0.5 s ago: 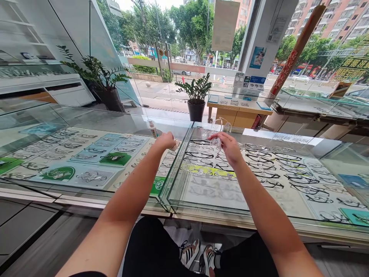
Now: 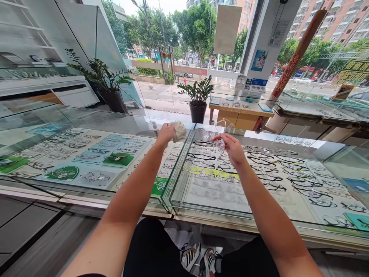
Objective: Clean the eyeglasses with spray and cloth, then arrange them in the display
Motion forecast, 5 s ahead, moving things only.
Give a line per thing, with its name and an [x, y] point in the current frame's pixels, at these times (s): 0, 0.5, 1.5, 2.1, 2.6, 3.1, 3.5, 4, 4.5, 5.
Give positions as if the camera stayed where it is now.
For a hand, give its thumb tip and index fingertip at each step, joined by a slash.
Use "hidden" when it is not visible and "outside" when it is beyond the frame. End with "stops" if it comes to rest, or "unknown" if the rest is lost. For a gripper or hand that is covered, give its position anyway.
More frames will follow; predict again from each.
beige cleaning cloth: [179, 132] [204, 137] [199, 143] [205, 142] [207, 146] [209, 147] [211, 147] [211, 141] [217, 142] [216, 144]
left hand: [177, 125]/[174, 125] [205, 130]/[202, 130] [206, 138]/[206, 137] [206, 132]/[201, 136] [210, 135]/[204, 141] [212, 137]/[205, 143] [213, 140]/[210, 140] [211, 135]/[204, 136] [217, 141]/[210, 141] [216, 142]/[213, 140]
right hand: [220, 135]/[215, 140] [220, 135]/[213, 141] [212, 141]/[207, 148] [219, 137]/[213, 143] [215, 139]/[209, 146] [214, 140]/[209, 147] [215, 139]/[211, 146] [225, 131]/[218, 138] [223, 132]/[217, 135] [221, 134]/[215, 138]

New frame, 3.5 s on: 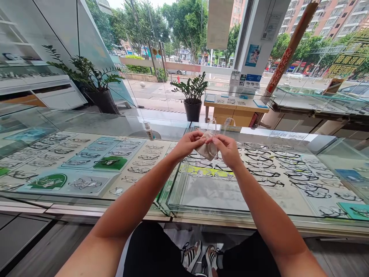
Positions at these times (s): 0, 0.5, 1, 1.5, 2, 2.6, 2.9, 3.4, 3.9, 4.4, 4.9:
clear-framed eyeglasses: [214, 137] [220, 134] [218, 133] [216, 134] [215, 134] [214, 133] [214, 134] [214, 133] [211, 130] [211, 131] [206, 130]
beige cleaning cloth: [207, 148] [207, 142] [212, 143] [212, 145] [211, 148] [210, 146] [209, 146] [208, 146] [206, 142] [205, 143] [199, 139]
left hand: [209, 139]/[206, 139] [206, 133]/[199, 135] [213, 140]/[206, 140] [212, 141]/[209, 139] [212, 145]/[214, 150] [214, 151]/[215, 149] [217, 152]/[214, 147] [215, 144]/[216, 144] [215, 143]/[212, 141] [215, 142]/[210, 142] [209, 135]/[204, 137]
right hand: [211, 138]/[207, 145] [221, 129]/[214, 136] [219, 130]/[213, 133] [217, 132]/[211, 137] [217, 134]/[211, 138] [215, 135]/[210, 139] [214, 135]/[209, 139] [215, 134]/[208, 138] [213, 132]/[210, 138] [212, 135]/[210, 143] [210, 137]/[211, 139]

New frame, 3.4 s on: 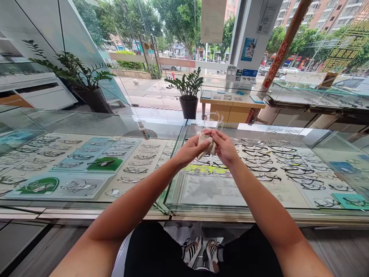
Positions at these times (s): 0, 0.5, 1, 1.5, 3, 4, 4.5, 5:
clear-framed eyeglasses: [211, 130] [208, 127] [208, 129] [202, 127] [207, 131] [207, 130] [222, 126] [204, 131]
beige cleaning cloth: [205, 144] [203, 140] [202, 141] [196, 137] [202, 143] [203, 143] [202, 137] [198, 132]
left hand: [211, 142]/[213, 142] [212, 140]/[209, 139] [212, 139]/[207, 139] [205, 132]/[201, 134] [210, 136]/[211, 143] [208, 136]/[210, 143] [200, 129]/[203, 138] [197, 125]/[202, 130]
right hand: [212, 131]/[205, 135] [209, 129]/[207, 135] [209, 132]/[207, 141] [207, 134]/[208, 137] [208, 135]/[208, 139] [208, 133]/[205, 134] [224, 123]/[222, 126] [209, 137]/[209, 140]

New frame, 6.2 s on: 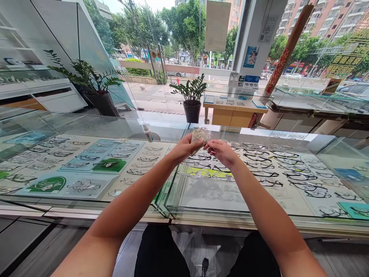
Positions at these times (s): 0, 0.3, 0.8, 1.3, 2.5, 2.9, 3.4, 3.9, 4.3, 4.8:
left hand: [204, 141]/[204, 140] [207, 140]/[202, 141] [201, 133]/[201, 142] [207, 143]/[202, 141] [208, 137]/[200, 141] [201, 132]/[202, 141] [207, 140]/[206, 138] [206, 136]/[198, 144] [193, 121]/[197, 134] [188, 123]/[198, 129]

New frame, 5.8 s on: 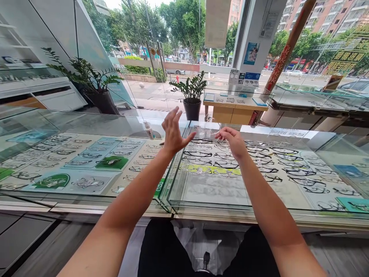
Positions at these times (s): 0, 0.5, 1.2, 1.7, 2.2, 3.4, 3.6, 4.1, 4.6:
clear-framed eyeglasses: [214, 135] [208, 136] [207, 121] [216, 71] [214, 81] [219, 86] stops
left hand: [198, 132]/[184, 112] [211, 142]/[203, 127] [203, 128]/[186, 111] [210, 87]/[182, 55] [211, 98]/[186, 73] [210, 97]/[192, 81] stops
right hand: [218, 131]/[218, 137] [217, 134]/[215, 138] [229, 116]/[228, 130] [224, 103]/[254, 47] [226, 100]/[241, 72] [231, 100]/[238, 82] [231, 100]/[237, 81] [231, 100]/[233, 83] [229, 100]/[232, 84]

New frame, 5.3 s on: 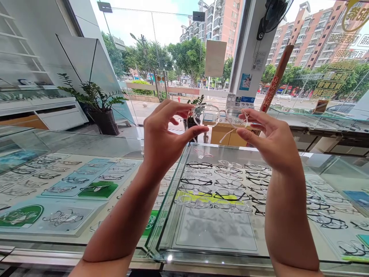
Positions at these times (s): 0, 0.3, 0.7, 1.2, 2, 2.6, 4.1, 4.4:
clear-framed eyeglasses: [221, 116] [221, 116] [220, 116] [220, 116] [221, 110] [223, 112] [213, 108] [213, 108]
left hand: [213, 127]/[197, 111] [212, 128]/[196, 111] [210, 128]/[195, 112] [209, 127]/[196, 110] [208, 124]/[193, 100] [213, 129]/[197, 101] [208, 120]/[186, 93] [207, 120]/[184, 95]
right hand: [235, 130]/[237, 110] [235, 129]/[238, 109] [235, 129]/[237, 110] [235, 130]/[238, 110] [237, 125]/[241, 97] [234, 125]/[241, 99] [233, 124]/[236, 95] [243, 118]/[242, 96]

